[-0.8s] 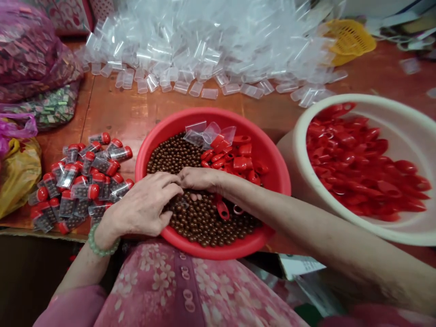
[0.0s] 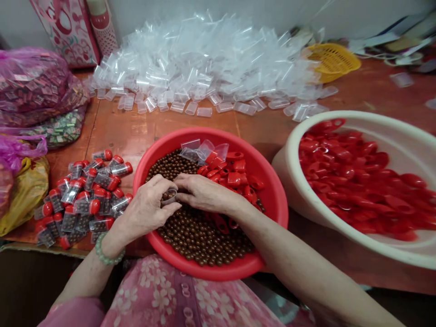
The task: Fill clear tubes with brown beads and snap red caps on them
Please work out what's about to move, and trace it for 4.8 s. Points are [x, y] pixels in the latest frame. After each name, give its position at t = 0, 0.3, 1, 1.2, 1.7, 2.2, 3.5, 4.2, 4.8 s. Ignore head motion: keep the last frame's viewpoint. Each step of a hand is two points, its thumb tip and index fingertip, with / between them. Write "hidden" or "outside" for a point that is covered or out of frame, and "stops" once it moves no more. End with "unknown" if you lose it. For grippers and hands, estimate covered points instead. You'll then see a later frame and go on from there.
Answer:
clear plastic tube: [169, 195] [169, 195] [173, 195] [172, 193] [172, 192] [165, 186] [166, 184] [163, 182] [170, 187]
red plastic cap: hidden hidden hidden hidden hidden hidden [188, 188] [177, 185] [194, 175]
left hand: [177, 202]/[177, 195] [184, 208]/[177, 182] [186, 205]/[184, 192] [186, 203]/[179, 197] [184, 198]/[182, 195] [181, 189]/[184, 186] [187, 196]/[181, 187] [185, 190]/[174, 183] [186, 193]/[188, 189]
right hand: [174, 196]/[172, 199] [178, 181]/[172, 183] [178, 186]/[166, 188] [179, 188]/[172, 190] [178, 193]/[172, 190] [202, 187]/[206, 187] [206, 181]/[206, 167] [187, 194]/[171, 186] [193, 177]/[190, 167]

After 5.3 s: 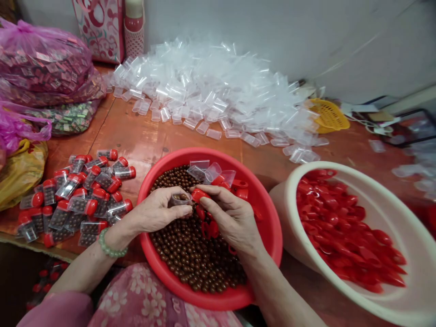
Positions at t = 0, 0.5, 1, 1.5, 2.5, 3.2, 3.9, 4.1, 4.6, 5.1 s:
clear plastic tube: [180, 201] [181, 198] [182, 196] [177, 194] [179, 190] [181, 191] [181, 197] [181, 194] [182, 194] [180, 190]
red plastic cap: [200, 196] [200, 191] [206, 190] [200, 178] [200, 182] [195, 179] [187, 181] [189, 178] [189, 181] [193, 179]
left hand: [195, 211]/[192, 210] [194, 208]/[192, 207] [200, 212]/[198, 209] [189, 212]/[192, 195] [195, 209]/[191, 203] [185, 209]/[196, 193] [186, 204]/[196, 200] [186, 204]/[193, 198] [189, 205]/[195, 199] [188, 199]/[193, 193]
right hand: [199, 198]/[195, 189] [201, 193]/[200, 183] [206, 193]/[207, 182] [200, 180]/[201, 168] [201, 184]/[198, 173] [195, 182]/[194, 171] [188, 181]/[184, 172] [190, 180]/[187, 169] [190, 183]/[187, 172] [196, 182]/[191, 173]

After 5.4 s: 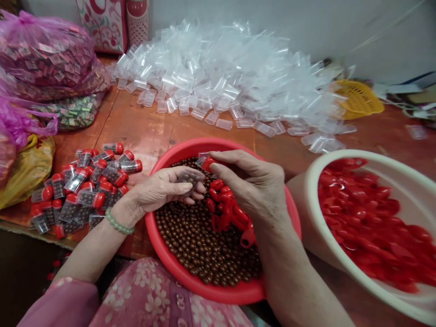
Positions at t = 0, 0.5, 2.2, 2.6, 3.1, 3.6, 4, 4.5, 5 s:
clear plastic tube: [191, 177] [187, 181] [177, 207] hidden hidden hidden hidden hidden hidden
red plastic cap: [208, 164] [192, 169] [175, 193] hidden hidden hidden hidden hidden hidden
clear plastic tube: hidden hidden hidden [208, 163] [202, 160] [188, 177] [190, 196] [193, 227] [203, 194]
left hand: [200, 188]/[206, 179] [204, 191]/[207, 183] [171, 174]/[183, 200] [96, 171]/[97, 174] [185, 178]/[186, 184] [182, 176]/[187, 180] [179, 198]/[183, 200] [186, 225]/[194, 223] [205, 206]/[207, 196]
right hand: [210, 168]/[207, 157] [195, 173]/[191, 164] [165, 209]/[163, 184] [211, 184]/[206, 181] [204, 166]/[206, 162] [180, 178]/[182, 173] [177, 217]/[178, 216] [181, 216]/[175, 215] [232, 208]/[223, 210]

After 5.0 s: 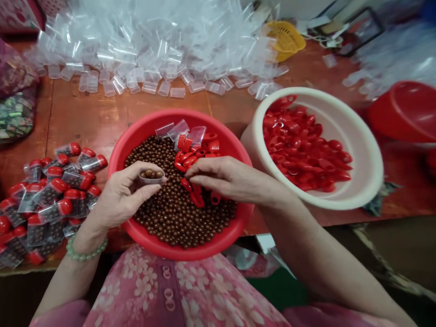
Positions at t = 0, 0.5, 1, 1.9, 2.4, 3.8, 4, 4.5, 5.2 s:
clear plastic tube: [152, 177] [158, 178] [158, 184] [139, 171] [140, 170] [129, 166] [132, 168] [142, 179] [144, 176]
red plastic cap: hidden hidden hidden [153, 197] [156, 197] [150, 181] [150, 185] [167, 147] [155, 165]
left hand: [160, 187]/[162, 176] [169, 184]/[169, 177] [178, 193]/[173, 184] [153, 172]/[153, 167] [153, 172]/[154, 167] [153, 172]/[146, 168] [155, 172]/[148, 169] [166, 188]/[163, 184] [167, 182]/[160, 183]
right hand: [190, 179]/[185, 183] [192, 196]/[186, 188] [180, 184]/[183, 185] [165, 175]/[161, 181] [176, 201]/[158, 208] [168, 187]/[148, 174] [170, 190]/[150, 186] [165, 161]/[165, 147] [162, 166]/[149, 162]

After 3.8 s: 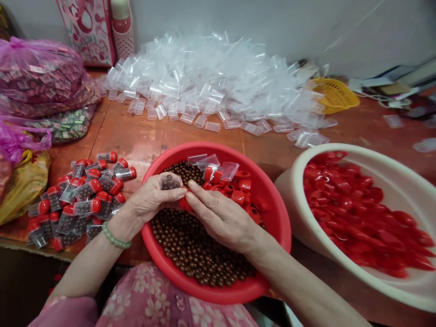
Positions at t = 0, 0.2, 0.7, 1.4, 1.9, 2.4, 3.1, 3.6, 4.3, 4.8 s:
clear plastic tube: [171, 183] [173, 185] [181, 198] [182, 196] [183, 192] [184, 197] [179, 191] [174, 189] [174, 193] [173, 201]
red plastic cap: [185, 202] [185, 205] [211, 176] [193, 188] [206, 183] [195, 197] [183, 181] [176, 178] [174, 178] [172, 186]
left hand: [191, 194]/[181, 188] [193, 194]/[183, 189] [202, 212]/[195, 207] [202, 207]/[192, 205] [198, 202]/[191, 198] [195, 206]/[194, 205] [193, 199]/[199, 188] [187, 191]/[189, 187] [179, 179]/[185, 198] [173, 175]/[175, 187]
right hand: [198, 211]/[187, 195] [203, 215]/[183, 206] [204, 187]/[206, 174] [198, 191]/[188, 184] [209, 186]/[201, 178] [205, 196]/[190, 193] [188, 182]/[186, 177] [182, 181]/[181, 176] [165, 197]/[175, 175] [166, 204]/[165, 179]

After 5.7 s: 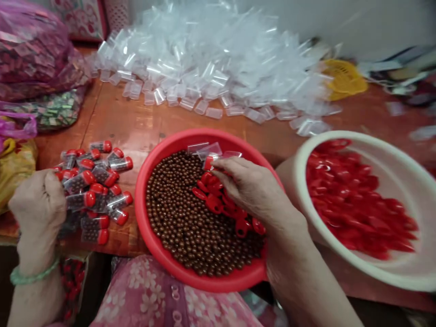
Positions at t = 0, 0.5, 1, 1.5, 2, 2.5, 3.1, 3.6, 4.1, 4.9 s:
clear plastic tube: [198, 150] [198, 150] [212, 148] [217, 156] [197, 188] [183, 193] [171, 196] [187, 194] stops
left hand: [56, 179]/[67, 173] [154, 171]/[160, 165] [197, 152]/[197, 150] [216, 159]/[214, 159] [195, 192]/[200, 185] [174, 183]/[173, 163] [170, 172]/[173, 161] [193, 199]/[197, 178] [190, 205]/[198, 199] [194, 204]/[204, 194]
right hand: [214, 172]/[207, 170] [197, 198]/[202, 202] [209, 160]/[213, 155] [229, 175]/[231, 166] [206, 199]/[184, 179] [180, 179]/[177, 182] [172, 210]/[161, 200] [192, 199]/[179, 197] [195, 204]/[179, 190] [215, 197]/[209, 195]

